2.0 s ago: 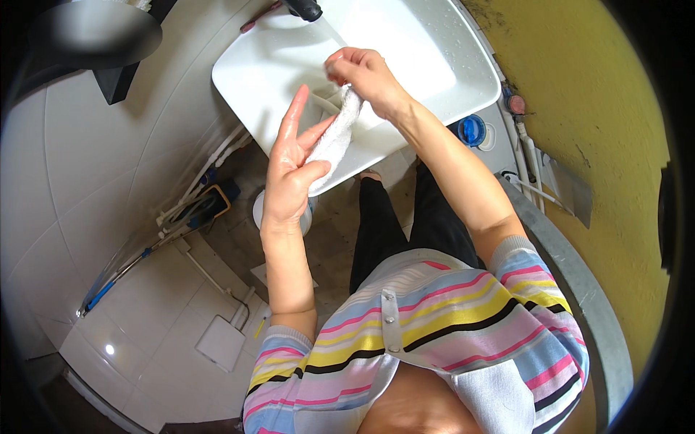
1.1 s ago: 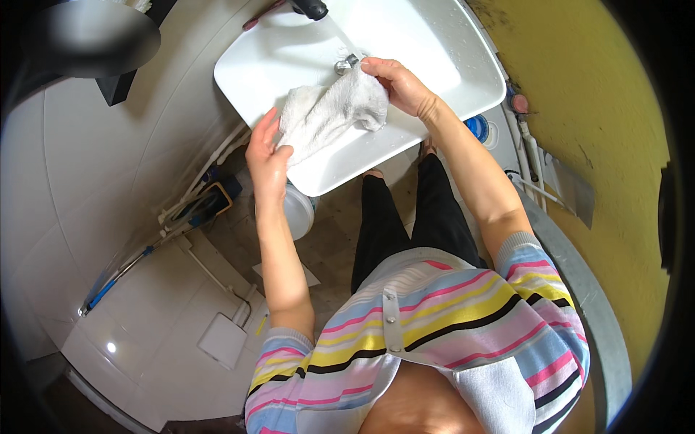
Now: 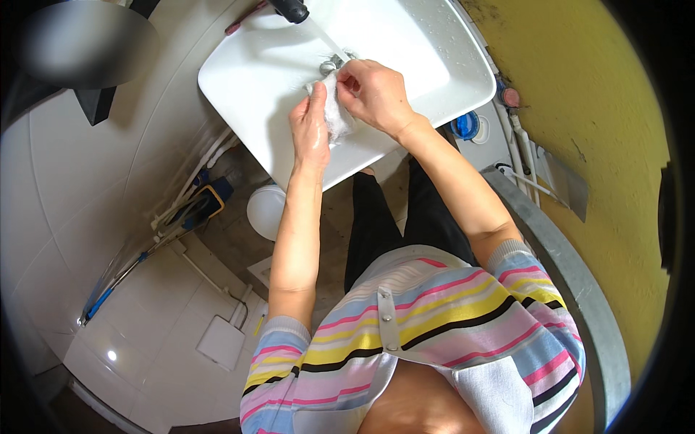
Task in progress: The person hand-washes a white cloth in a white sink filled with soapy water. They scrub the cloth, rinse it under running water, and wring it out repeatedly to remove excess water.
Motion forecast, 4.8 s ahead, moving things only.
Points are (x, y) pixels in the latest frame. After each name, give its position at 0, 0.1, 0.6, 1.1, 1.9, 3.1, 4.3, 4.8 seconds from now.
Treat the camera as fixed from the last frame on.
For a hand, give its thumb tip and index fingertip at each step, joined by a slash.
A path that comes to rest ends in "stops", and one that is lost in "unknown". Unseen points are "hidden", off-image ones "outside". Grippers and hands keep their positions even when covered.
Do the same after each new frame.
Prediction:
white cloth: (336, 111) (337, 112) (321, 98) (312, 96) (322, 105) (322, 115) (318, 79) (298, 72)
left hand: (317, 85)/(331, 86) (315, 84)/(327, 83) (279, 81)/(307, 70) (274, 85)/(303, 70) (289, 102)/(306, 90) (278, 114)/(294, 93) (314, 99)/(283, 98) (295, 68)/(310, 49)
right hand: (342, 86)/(346, 80) (346, 80)/(349, 75) (348, 60)/(344, 54) (327, 92)/(328, 91) (353, 52)/(343, 58) (363, 80)/(342, 54) (371, 73)/(364, 45) (305, 87)/(302, 71)

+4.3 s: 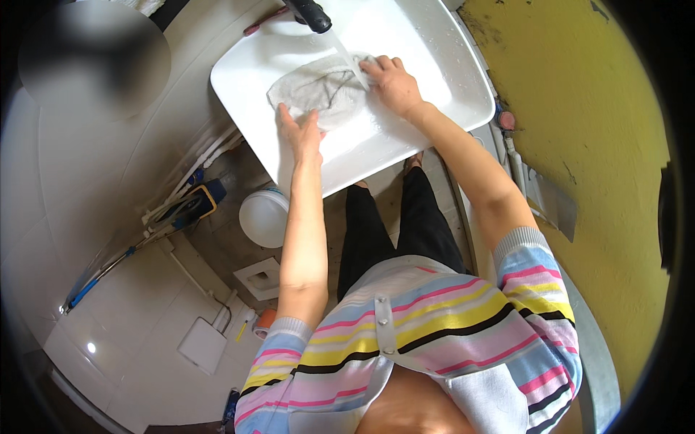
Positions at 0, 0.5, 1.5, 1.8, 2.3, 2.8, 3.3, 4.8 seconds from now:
white cloth: (321, 91) (304, 82) (331, 76) (316, 74) (317, 76) (315, 67) (348, 90) (337, 79)
left hand: (317, 110)/(286, 107) (302, 78)/(318, 61) (271, 105)/(276, 103) (299, 83)/(304, 80) (288, 68)/(325, 59) unknown
right hand: (372, 89)/(368, 62) (310, 97)/(308, 81) (389, 51)/(398, 45) (326, 90)/(328, 67) (316, 97)/(312, 84) (312, 90)/(313, 70) (337, 53)/(338, 55) (395, 75)/(408, 77)

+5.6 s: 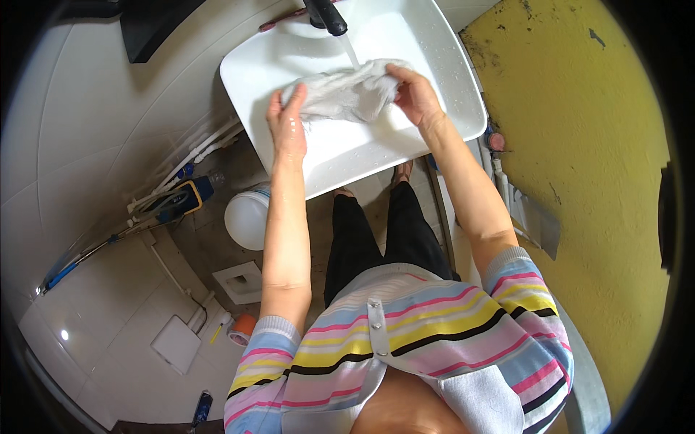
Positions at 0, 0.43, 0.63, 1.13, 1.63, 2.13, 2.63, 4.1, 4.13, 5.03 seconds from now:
white cloth: (345, 93) (336, 69) (349, 89) (345, 95) (343, 84) (340, 85) (341, 85) (360, 99) (370, 98) (439, 89)
left hand: (301, 87)/(298, 86) (261, 92)/(244, 93) (304, 124)/(287, 106) (278, 98)/(268, 89) (330, 113)/(325, 107) (296, 112)/(295, 111) (309, 103)/(285, 94) (323, 76)/(321, 76) (324, 76)/(323, 76) (336, 83)/(327, 79)
right hand: (393, 62)/(385, 66) (426, 40)/(429, 39) (422, 78)/(425, 68) (417, 53)/(421, 44) (403, 78)/(398, 61) (405, 79)/(397, 59) (379, 89)/(371, 62) (400, 107)/(390, 74) (406, 108)/(396, 74) (461, 98)/(462, 55)

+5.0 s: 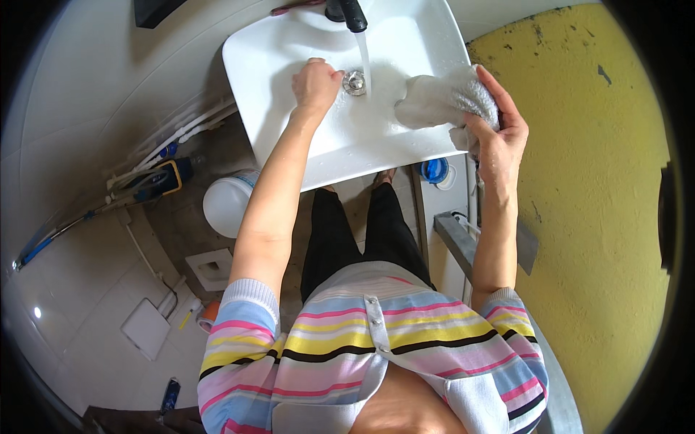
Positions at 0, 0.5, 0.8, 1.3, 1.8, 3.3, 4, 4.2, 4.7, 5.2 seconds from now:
white cloth: (451, 102) (364, 98) (377, 93) (346, 89) (330, 75) (386, 71) (372, 62) (365, 79) (369, 86) (355, 81)
left hand: (339, 78)/(331, 73) (336, 63)/(368, 72) (353, 76)/(371, 71) (327, 64)/(357, 64) (323, 57)/(344, 60) (345, 70)/(379, 87) (381, 79)/(371, 62) (370, 91)/(379, 75) (385, 98)/(387, 87) (387, 110)/(381, 95)
right hand: (471, 114)/(480, 73) (359, 119)/(357, 85) (361, 69)/(364, 56) (346, 73)/(353, 54) (342, 74)/(336, 59) (409, 49)/(413, 21) (406, 57)/(387, 52) (379, 45)/(364, 42) (380, 72)/(373, 49) (375, 84)/(376, 77)

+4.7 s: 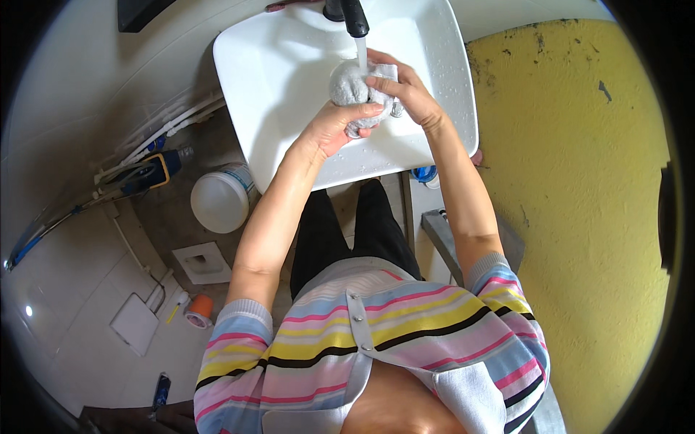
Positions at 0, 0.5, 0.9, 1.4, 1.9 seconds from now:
white cloth: (361, 92) (347, 87) (342, 98) (323, 91) (333, 99)
left hand: (377, 107)/(379, 94) (378, 119)/(372, 102) (364, 124)/(356, 104) (355, 123)/(351, 105) (349, 121)/(344, 108)
right hand: (373, 80)/(367, 53) (367, 92)/(368, 84) (372, 65)/(373, 63) (343, 105)/(344, 97) (361, 68)/(367, 68)

